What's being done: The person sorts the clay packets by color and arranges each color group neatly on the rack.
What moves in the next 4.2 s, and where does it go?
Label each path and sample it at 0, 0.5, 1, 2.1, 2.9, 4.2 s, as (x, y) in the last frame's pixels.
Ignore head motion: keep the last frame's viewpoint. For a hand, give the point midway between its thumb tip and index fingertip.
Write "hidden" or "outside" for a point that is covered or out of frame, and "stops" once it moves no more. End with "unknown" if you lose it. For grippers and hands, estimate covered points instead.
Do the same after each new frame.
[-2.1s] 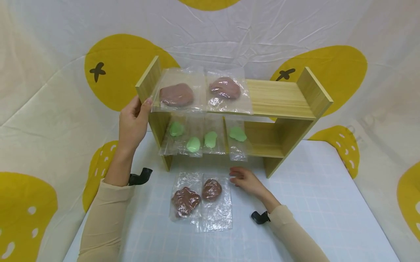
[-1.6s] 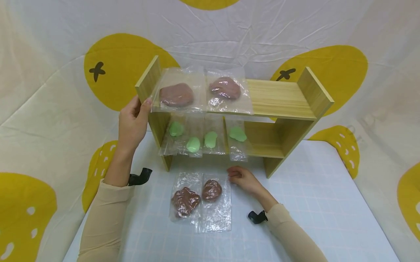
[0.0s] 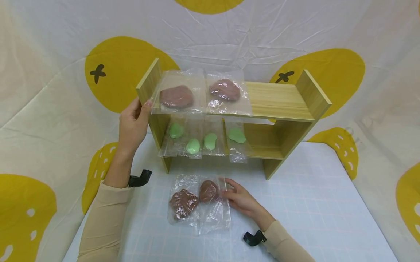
round brown clay packet: (213, 202) (213, 202) (217, 201) (228, 201) (252, 157) (260, 87)
right hand: (220, 189) (219, 188) (223, 187) (236, 185) (266, 142) (273, 74)

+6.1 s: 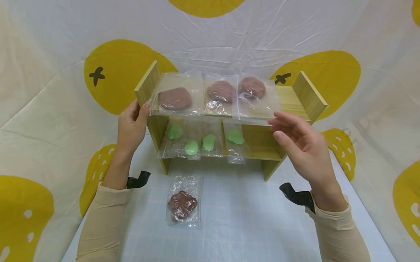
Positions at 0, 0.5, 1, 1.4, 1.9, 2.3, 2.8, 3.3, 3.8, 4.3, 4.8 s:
right hand: (276, 125) (243, 166) (218, 188) (213, 193) (208, 196) (206, 196) (205, 197) (202, 197) (198, 200) (196, 201) (193, 201)

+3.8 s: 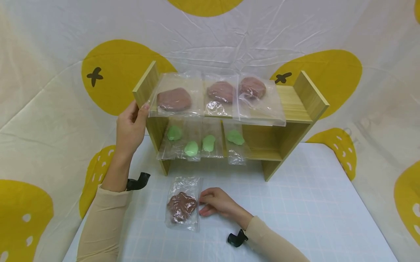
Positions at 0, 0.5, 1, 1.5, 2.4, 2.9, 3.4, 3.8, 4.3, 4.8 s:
flower-shaped brown clay packet: (182, 204) (181, 204) (179, 204) (178, 204) (178, 202) (178, 201) (185, 198) (194, 200) (206, 194) (230, 163)
right hand: (198, 201) (196, 202) (194, 202) (189, 205) (186, 201) (186, 204) (195, 201) (205, 203) (222, 196) (250, 169)

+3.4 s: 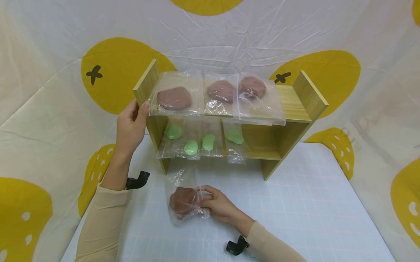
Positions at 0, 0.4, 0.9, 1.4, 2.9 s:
flower-shaped brown clay packet: (185, 197) (194, 198) (206, 192) (231, 162) (295, 75)
right hand: (195, 200) (205, 201) (221, 194) (250, 168) (319, 72)

